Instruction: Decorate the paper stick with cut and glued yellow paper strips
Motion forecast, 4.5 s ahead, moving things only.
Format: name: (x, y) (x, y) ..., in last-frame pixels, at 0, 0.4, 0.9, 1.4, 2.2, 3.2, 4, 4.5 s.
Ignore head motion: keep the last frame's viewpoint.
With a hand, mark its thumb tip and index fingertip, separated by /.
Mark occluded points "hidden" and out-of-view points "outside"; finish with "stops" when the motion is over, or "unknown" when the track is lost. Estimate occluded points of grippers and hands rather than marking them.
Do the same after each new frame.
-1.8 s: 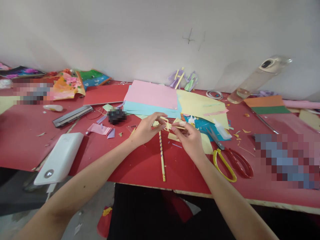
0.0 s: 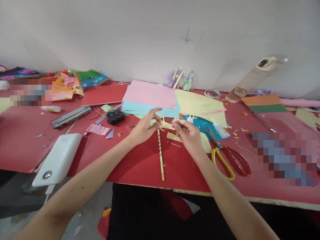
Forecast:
left hand: (160, 123)/(164, 110) (159, 124)/(163, 110) (158, 125)/(164, 111) (158, 124)/(164, 111) (160, 123)/(166, 112) (161, 124)/(167, 113) (162, 125)/(170, 115) (165, 130)/(179, 127)
right hand: (174, 124)/(173, 125) (173, 126)/(172, 129) (172, 127)/(171, 129) (174, 127)/(172, 128) (174, 127)/(172, 126) (174, 126)/(172, 126) (175, 127)/(173, 126) (177, 127)/(178, 132)

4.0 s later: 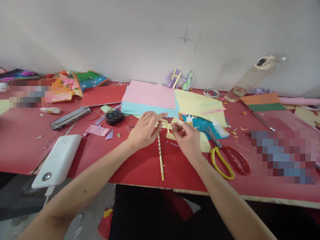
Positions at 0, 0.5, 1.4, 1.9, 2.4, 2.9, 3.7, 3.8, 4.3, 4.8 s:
small yellow paper strips on a thin string: (167, 124) (164, 122) (160, 120) (159, 119) (163, 118) (165, 119) (165, 119) stops
scissors with yellow and red handles: (222, 150) (222, 150) (222, 150) (226, 152) (215, 159) (185, 145) stops
left hand: (161, 125)/(169, 115) (164, 130)/(178, 127) (155, 120)/(158, 106) (155, 120)/(157, 106) (157, 119)/(157, 107) (159, 120)/(159, 107) (160, 120)/(160, 108) (160, 121)/(160, 108) (162, 122)/(162, 109) (162, 123)/(163, 109)
right hand: (174, 127)/(172, 126) (176, 127)/(177, 131) (225, 160)/(231, 154) (225, 162)/(233, 149) (203, 163)/(210, 147) (177, 147)/(186, 138) (174, 147)/(181, 139) (174, 149)/(179, 140) (174, 150)/(176, 142) (175, 146)/(179, 149)

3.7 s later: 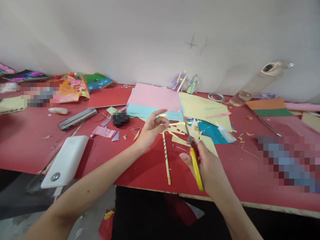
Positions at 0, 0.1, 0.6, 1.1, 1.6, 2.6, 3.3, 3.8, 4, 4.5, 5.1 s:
small yellow paper strips on a thin string: (173, 123) (173, 123) (173, 125) (173, 125) (173, 126) (174, 126) (173, 128) (173, 132) stops
scissors with yellow and red handles: (193, 149) (193, 149) (192, 151) (191, 150) (190, 150) (191, 151) (195, 149) (214, 152) (220, 153) (225, 157) (225, 157)
left hand: (168, 124)/(168, 111) (168, 124)/(168, 111) (170, 125)/(170, 113) (170, 127)/(171, 113) (170, 126)/(170, 113) (171, 127)/(171, 113) (171, 128)/(172, 113) (170, 130)/(174, 115) (170, 130)/(174, 116) stops
right hand: (181, 152)/(187, 143) (182, 153)/(186, 144) (182, 154)/(183, 146) (183, 150)/(186, 153) (181, 150)/(187, 151) (182, 150)/(187, 152) (188, 148)/(193, 146) unknown

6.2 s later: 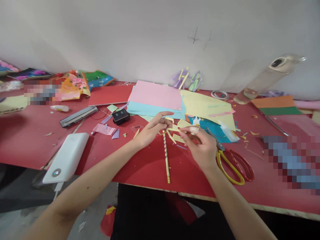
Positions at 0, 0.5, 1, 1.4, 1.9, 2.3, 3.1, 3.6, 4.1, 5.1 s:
small yellow paper strips on a thin string: (172, 130) (174, 131) (174, 131) (173, 131) (172, 131) (172, 132) (174, 132) (178, 126) (177, 122) (171, 130)
left hand: (166, 125)/(175, 115) (169, 129)/(179, 118) (168, 132)/(179, 117) (167, 132)/(179, 119) (166, 132)/(177, 117) (167, 131)/(174, 108) (170, 131)/(177, 109) (166, 125)/(174, 109) (164, 124)/(172, 110) (171, 127)/(171, 126)
right hand: (182, 133)/(181, 132) (178, 134)/(176, 133) (177, 134)/(176, 133) (176, 135)/(175, 133) (175, 136)/(174, 139) (175, 135)/(174, 139) (176, 134)/(175, 138) (181, 131)/(180, 130) (181, 130)/(181, 130) (174, 134)/(174, 140)

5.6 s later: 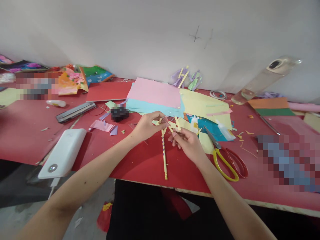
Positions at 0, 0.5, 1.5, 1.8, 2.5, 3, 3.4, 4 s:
right hand: (172, 132)/(170, 135) (172, 132)/(172, 137) (171, 132)/(170, 126) (169, 132)/(167, 134) (170, 131)/(169, 137) (170, 131)/(166, 135) (176, 127)/(172, 131) (171, 131)/(169, 137)

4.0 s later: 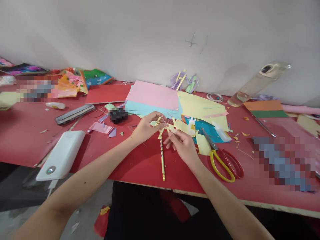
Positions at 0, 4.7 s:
right hand: (168, 133)/(167, 139) (216, 116)/(215, 107)

